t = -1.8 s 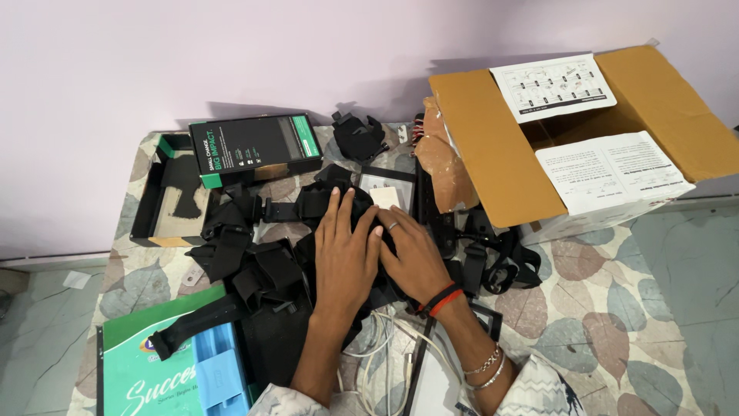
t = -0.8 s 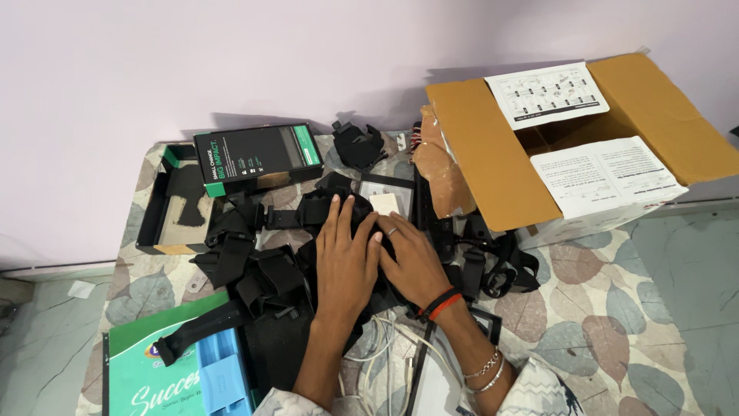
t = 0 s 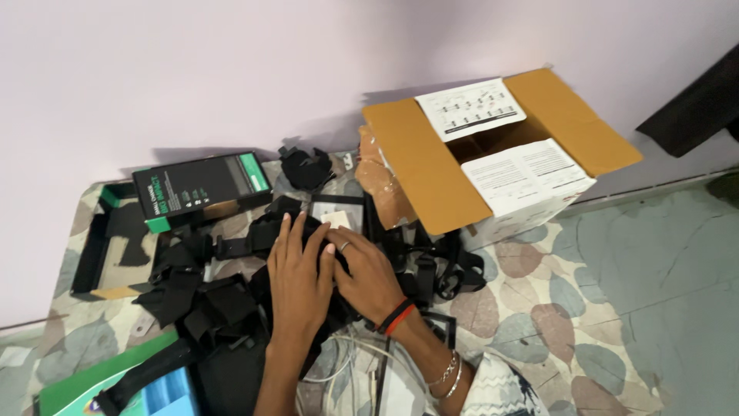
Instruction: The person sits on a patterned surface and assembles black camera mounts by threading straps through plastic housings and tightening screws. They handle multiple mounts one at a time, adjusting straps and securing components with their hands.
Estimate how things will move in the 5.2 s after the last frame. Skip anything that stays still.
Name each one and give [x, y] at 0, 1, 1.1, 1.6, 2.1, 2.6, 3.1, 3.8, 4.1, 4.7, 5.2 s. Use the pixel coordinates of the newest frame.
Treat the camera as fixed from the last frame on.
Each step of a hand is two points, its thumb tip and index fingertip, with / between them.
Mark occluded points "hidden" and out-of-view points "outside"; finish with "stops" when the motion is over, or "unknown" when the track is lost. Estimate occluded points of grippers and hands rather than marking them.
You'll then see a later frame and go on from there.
brown cardboard box: [497, 159] [497, 150] [497, 151] [508, 165] [499, 164] [498, 163] [498, 159] [515, 173] [505, 179] [497, 166] [497, 173]
left hand: [328, 246]/[324, 223] [484, 231]/[482, 181] [486, 230]/[481, 179] [481, 221]/[474, 188] [479, 219]/[474, 187] [479, 219]/[470, 188] [502, 197]/[493, 195] [498, 120]/[534, 75] [492, 96]/[488, 86] [443, 90]/[434, 86] [452, 132]/[409, 110]
right hand: [333, 255]/[328, 229] [490, 151]/[495, 148] [509, 146]/[511, 138] [562, 245]/[570, 236] [510, 255]/[521, 227] [516, 224]/[532, 199] [512, 234]/[531, 222] [538, 241]/[534, 244] [541, 244]/[535, 252] [527, 228]/[547, 209] [560, 208]/[567, 193]

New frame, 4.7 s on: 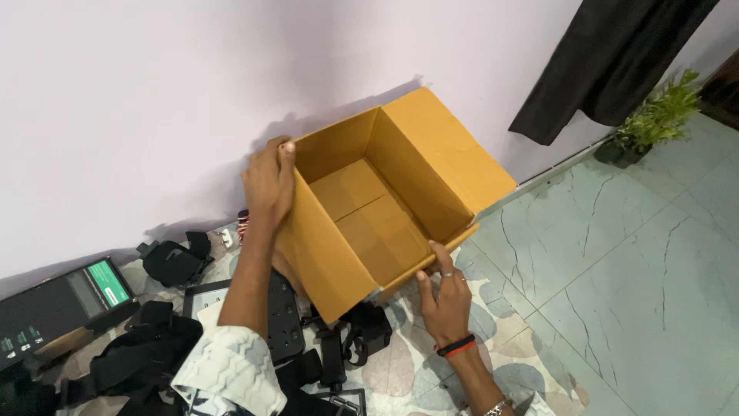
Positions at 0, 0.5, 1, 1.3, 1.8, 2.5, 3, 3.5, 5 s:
brown cardboard box: [375, 208] [378, 216] [385, 216] [383, 216] [375, 208] [380, 222] stops
black head strap with phone clamp: [298, 374] [298, 374] [298, 374] [298, 374] [298, 374] [298, 374] [298, 374] [298, 374] [232, 408]
left hand: [290, 146]/[284, 140] [318, 184]/[268, 171] [361, 210]/[301, 175] [365, 212]/[313, 174] [342, 219]/[304, 184] [317, 304]/[312, 264] outside outside outside
right hand: [421, 270]/[435, 243] [443, 244]/[445, 226] [469, 209]/[474, 190] [470, 209]/[472, 197] [472, 209]/[461, 207] [406, 314]/[449, 261] outside/[349, 411] [383, 408]/[357, 396] [230, 387]/[228, 415]

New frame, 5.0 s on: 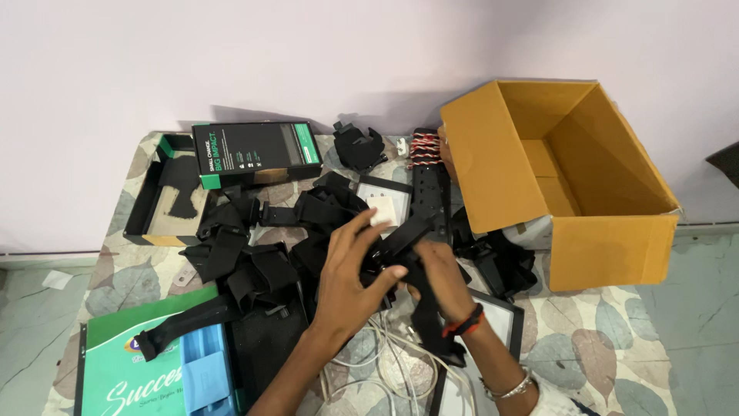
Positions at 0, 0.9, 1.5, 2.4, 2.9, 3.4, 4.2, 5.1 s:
black head strap with phone clamp: [398, 263] [378, 269] [379, 273] [382, 276] [388, 277] [384, 278] [356, 275] [374, 275]
left hand: [401, 268]/[382, 223] [369, 247]/[375, 237] [375, 249]/[385, 250] [354, 240]/[377, 246] [363, 244]/[373, 245] [379, 255]/[371, 248] [296, 240]/[355, 249] [371, 257]/[370, 242]
right hand: [416, 243]/[402, 265] [383, 287]/[384, 233] [383, 288]/[397, 255] [396, 294]/[405, 254] [399, 275]/[398, 262] [391, 276]/[390, 269] [400, 270]/[387, 292] [394, 271]/[394, 258]

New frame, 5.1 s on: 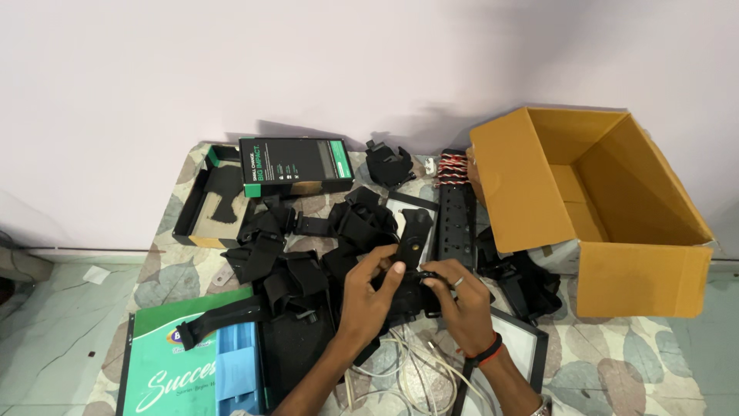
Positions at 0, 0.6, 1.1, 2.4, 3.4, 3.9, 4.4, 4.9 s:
black head strap with phone clamp: [411, 277] [414, 287] [411, 285] [420, 287] [400, 262] [373, 249] [402, 258] [403, 260]
left hand: [403, 264]/[402, 250] [411, 273]/[411, 267] [409, 274]/[405, 271] [414, 280]/[405, 264] [400, 247]/[382, 234] [361, 235]/[351, 214] [395, 256]/[388, 232] [394, 253]/[387, 225]
right hand: [424, 279]/[425, 267] [441, 278]/[439, 287] [438, 278]/[440, 293] [439, 272]/[429, 281] [412, 276]/[401, 267] [396, 280]/[395, 262] [420, 271]/[410, 261] [429, 263]/[417, 244]

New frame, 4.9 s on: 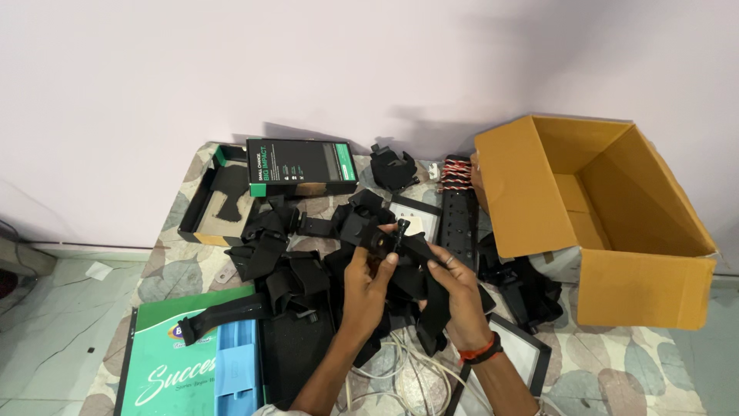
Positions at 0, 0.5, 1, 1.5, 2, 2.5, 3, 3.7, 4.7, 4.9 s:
black head strap with phone clamp: [404, 261] [383, 254] [362, 255] [389, 242] [410, 270] [419, 262] [432, 288] [427, 292] [430, 267] [445, 264]
left hand: [396, 254]/[390, 226] [371, 251]/[354, 231] [334, 243]/[318, 225] [364, 241]/[354, 215] [383, 253]/[390, 228] [381, 241]/[373, 228] [406, 265]/[417, 256] [399, 258]/[417, 262] [395, 253]/[396, 253] [403, 265]/[403, 232]
right hand: [430, 265]/[418, 246] [430, 270]/[423, 254] [427, 282]/[409, 299] [560, 292]/[537, 212] [530, 257]/[546, 203] [557, 304]/[529, 288] [544, 255]/[547, 234] [530, 243]/[525, 221] [449, 278]/[453, 262] [477, 256]/[477, 246]

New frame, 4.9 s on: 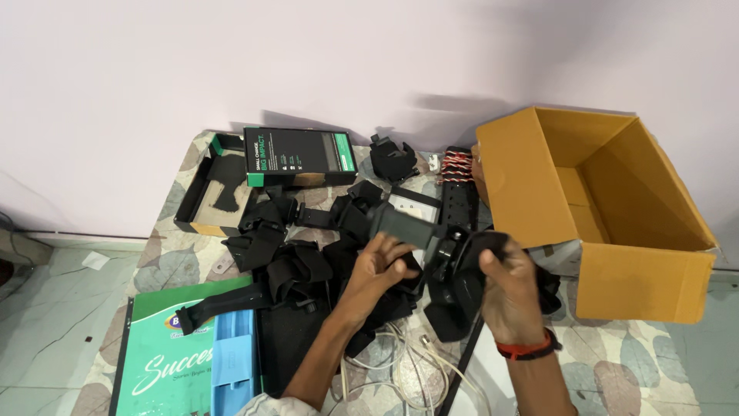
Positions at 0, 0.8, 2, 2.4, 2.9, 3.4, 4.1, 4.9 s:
black head strap with phone clamp: [446, 259] [426, 262] [409, 280] [414, 286] [417, 281] [422, 275] [396, 265] [410, 264]
left hand: [404, 260]/[404, 227] [405, 261]/[400, 220] [402, 275]/[406, 228] [408, 278]/[418, 240] [403, 271]/[417, 235] [398, 259]/[400, 228] [400, 239]/[395, 213] [402, 245]/[402, 217]
right hand: [479, 252]/[479, 242] [444, 257]/[446, 250] [412, 303]/[424, 281] [403, 297]/[422, 278] [407, 287]/[422, 276] [484, 240]/[485, 241] [426, 273]/[414, 259] [413, 305]/[402, 270]

